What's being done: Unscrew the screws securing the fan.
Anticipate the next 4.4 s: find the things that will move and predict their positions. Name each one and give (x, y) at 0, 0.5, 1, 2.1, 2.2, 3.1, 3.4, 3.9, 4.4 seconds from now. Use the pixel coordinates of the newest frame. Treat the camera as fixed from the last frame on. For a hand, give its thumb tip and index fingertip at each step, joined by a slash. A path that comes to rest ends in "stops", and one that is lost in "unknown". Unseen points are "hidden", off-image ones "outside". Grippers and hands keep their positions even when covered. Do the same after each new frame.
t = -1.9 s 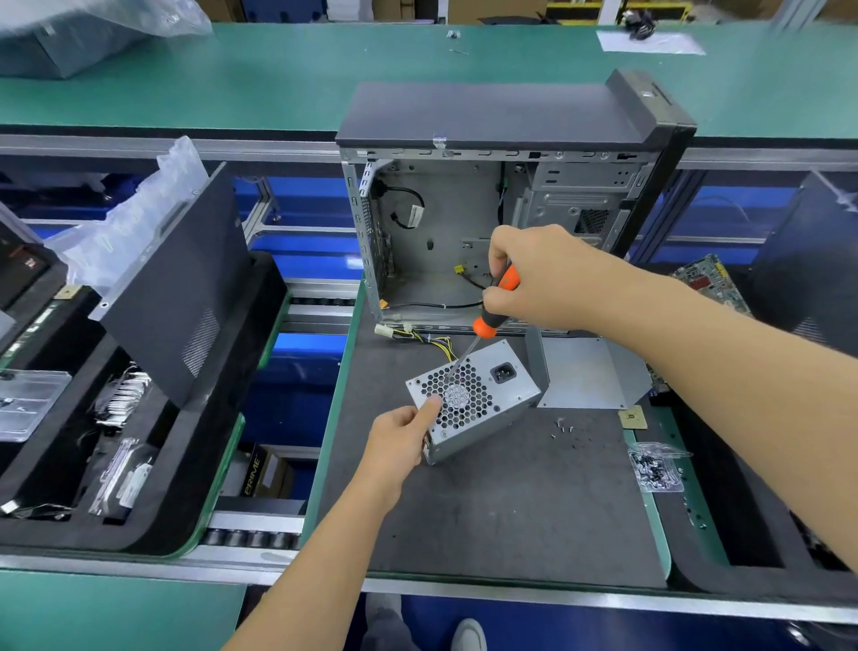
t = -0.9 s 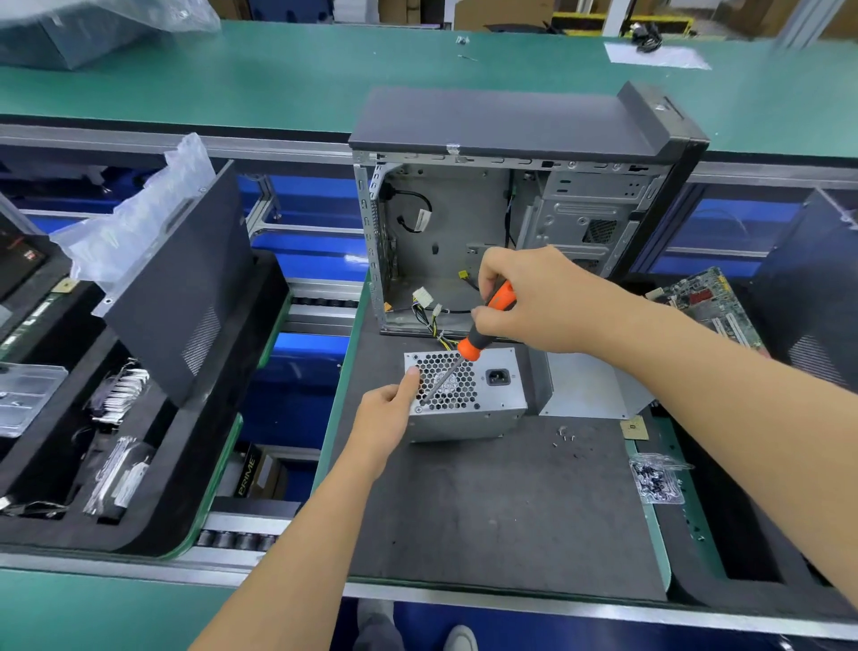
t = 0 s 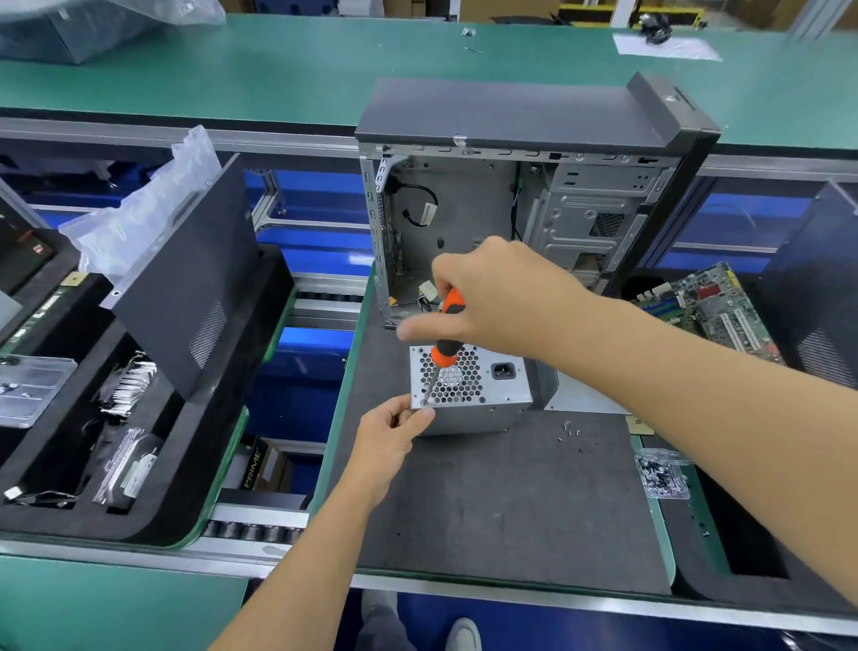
orange and black screwdriver: (444, 354) (418, 350) (413, 349) (429, 344) (426, 345) (420, 350) (436, 345) (434, 344) (421, 347)
right hand: (396, 323)/(457, 300) (386, 291)/(410, 288) (408, 330)/(381, 313) (386, 291)/(441, 274) (392, 299)/(420, 269) (403, 331)/(402, 299) (388, 290)/(465, 282) (382, 320)/(433, 283) (411, 327)/(395, 305)

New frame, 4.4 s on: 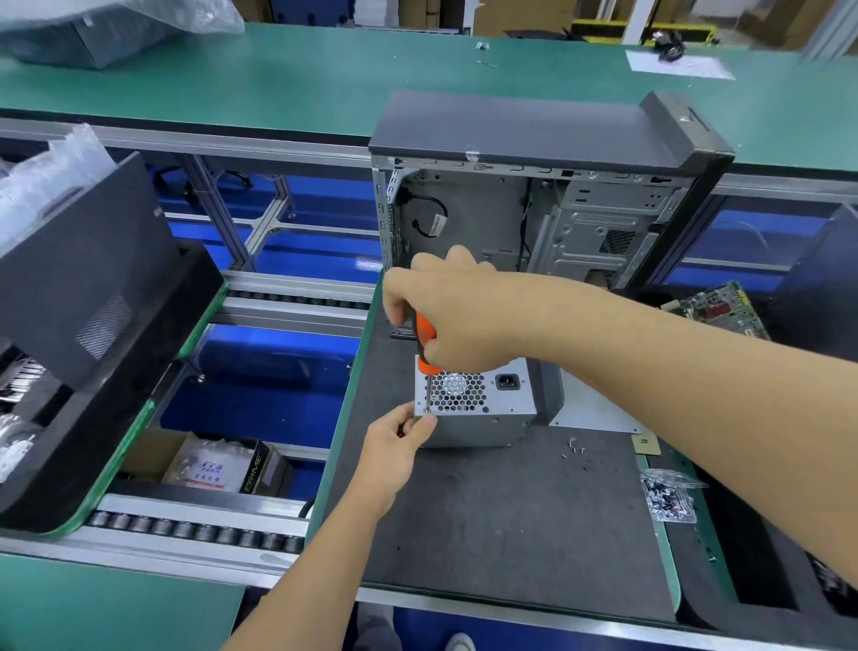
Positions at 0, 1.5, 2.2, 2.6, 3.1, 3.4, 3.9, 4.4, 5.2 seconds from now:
orange and black screwdriver: (428, 362) (462, 359) (468, 356) (477, 349) (539, 346) (546, 357) (532, 363) (508, 369) (511, 368)
left hand: (430, 413)/(439, 403) (432, 412)/(437, 402) (433, 409)/(436, 400) (433, 406)/(429, 407) (387, 399)/(391, 397) (377, 396)/(396, 432) (483, 408)/(495, 433) (485, 403)/(500, 427) (487, 405)/(493, 418)
right hand: (418, 342)/(403, 319) (457, 331)/(464, 315) (481, 336)/(461, 330) (483, 339)/(477, 320) (539, 331)/(545, 316) (546, 342)/(552, 326) (513, 350)/(537, 332) (434, 312)/(510, 306) (453, 281)/(529, 305)

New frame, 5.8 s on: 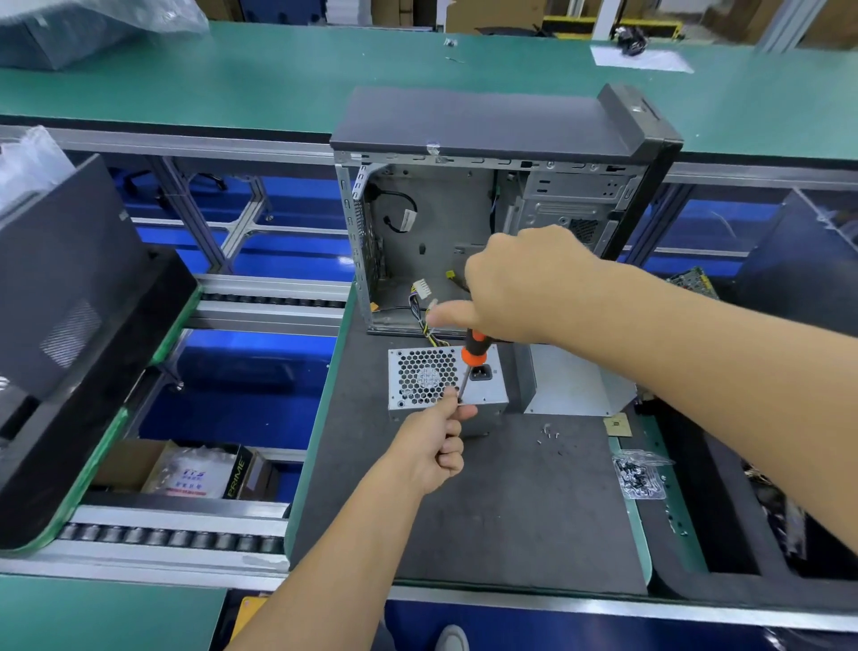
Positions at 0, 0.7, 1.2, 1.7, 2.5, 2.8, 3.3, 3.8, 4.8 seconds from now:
orange and black screwdriver: (473, 354) (474, 352) (470, 340) (455, 346) (455, 345) (460, 347) (462, 349) (471, 344) (457, 343)
left hand: (453, 389)/(473, 415) (429, 380)/(454, 423) (425, 368)/(445, 413) (423, 372)/(446, 417) (423, 372)/(445, 418) (421, 376)/(455, 419) (400, 373)/(404, 412) (410, 344)/(367, 379) (411, 347)/(370, 377)
right hand: (419, 308)/(504, 294) (445, 303)/(481, 290) (472, 328)/(456, 302) (417, 301)/(462, 285) (446, 325)/(426, 304) (415, 304)/(476, 283) (423, 347)/(462, 309) (432, 322)/(475, 285) (409, 333)/(447, 291)

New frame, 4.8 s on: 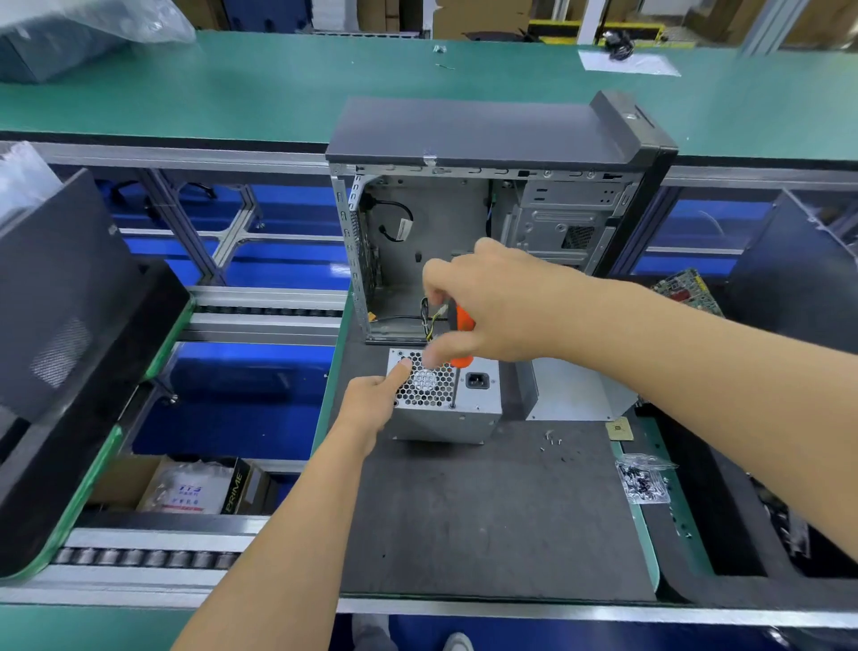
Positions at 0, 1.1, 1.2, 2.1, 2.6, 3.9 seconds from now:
left hand: (411, 358)/(371, 390) (409, 358)/(372, 391) (409, 358)/(374, 392) (410, 358)/(373, 394) (402, 354)/(386, 375) (458, 402)/(453, 397)
right hand: (412, 349)/(449, 304) (453, 351)/(442, 312) (423, 348)/(463, 295) (458, 345)/(433, 313) (476, 331)/(445, 314) (430, 327)/(480, 290)

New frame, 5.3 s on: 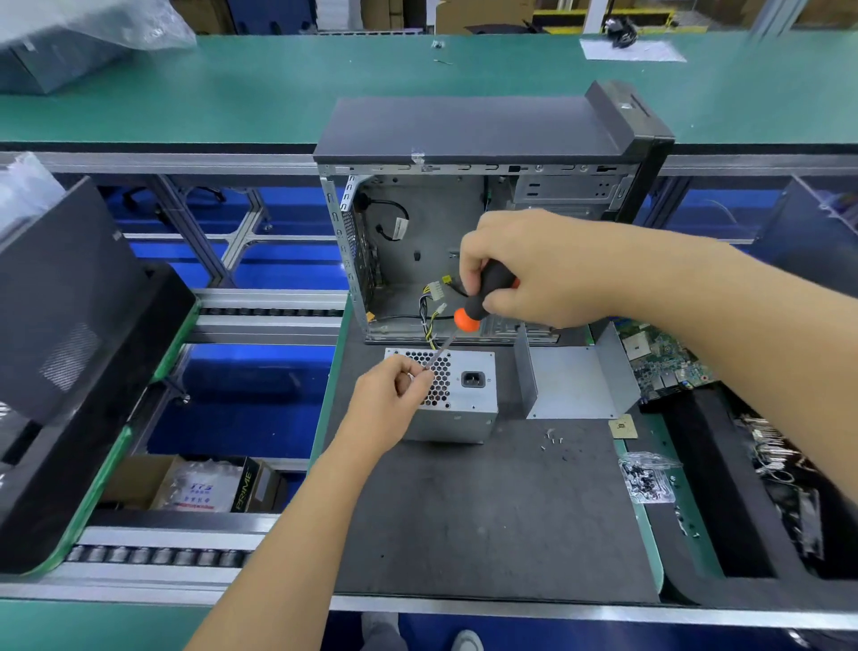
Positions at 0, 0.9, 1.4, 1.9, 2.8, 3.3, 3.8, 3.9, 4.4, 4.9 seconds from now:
orange and black screwdriver: (468, 318) (503, 321) (504, 329) (501, 329) (503, 324) (504, 331) (499, 328) (496, 328) (480, 324) (478, 324)
left hand: (425, 372)/(420, 386) (353, 398)/(361, 393) (359, 387)/(372, 385) (360, 487)/(372, 447) (402, 490)/(379, 443) (458, 378)/(453, 359) (460, 379)/(460, 371) stops
right hand: (489, 295)/(469, 296) (517, 294)/(514, 285) (512, 304)/(511, 297) (509, 302)/(511, 295) (512, 297)/(514, 289) (512, 304)/(521, 296) (495, 295)/(511, 287) (491, 294)/(510, 285) (460, 293)/(489, 271) (449, 286)/(486, 271)

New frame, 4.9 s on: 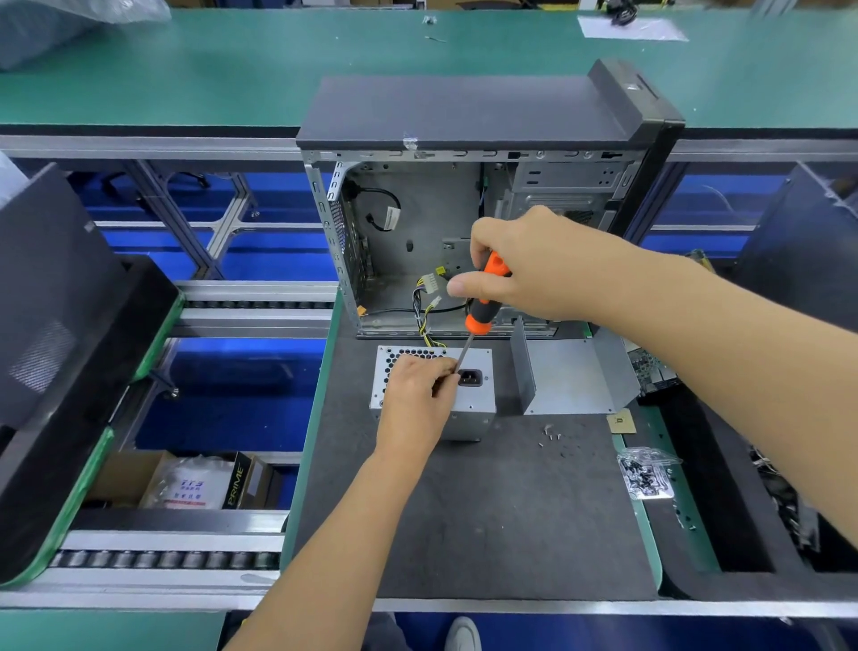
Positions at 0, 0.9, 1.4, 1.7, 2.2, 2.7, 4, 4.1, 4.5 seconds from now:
orange and black screwdriver: (477, 323) (467, 324) (452, 331) (464, 316) (463, 328) (471, 320) (469, 330) (471, 328) (462, 325)
left hand: (450, 375)/(453, 366) (444, 375)/(450, 359) (447, 378)/(447, 349) (446, 382)/(448, 350) (463, 376)/(449, 337) (469, 331)/(483, 318) (464, 387)/(435, 350) stops
right hand: (446, 283)/(486, 266) (423, 282)/(475, 241) (424, 299)/(432, 263) (437, 318)/(449, 280) (466, 299)/(433, 272) (456, 291)/(447, 272) (440, 304)/(451, 266) (419, 288)/(468, 257) (451, 301)/(442, 270)

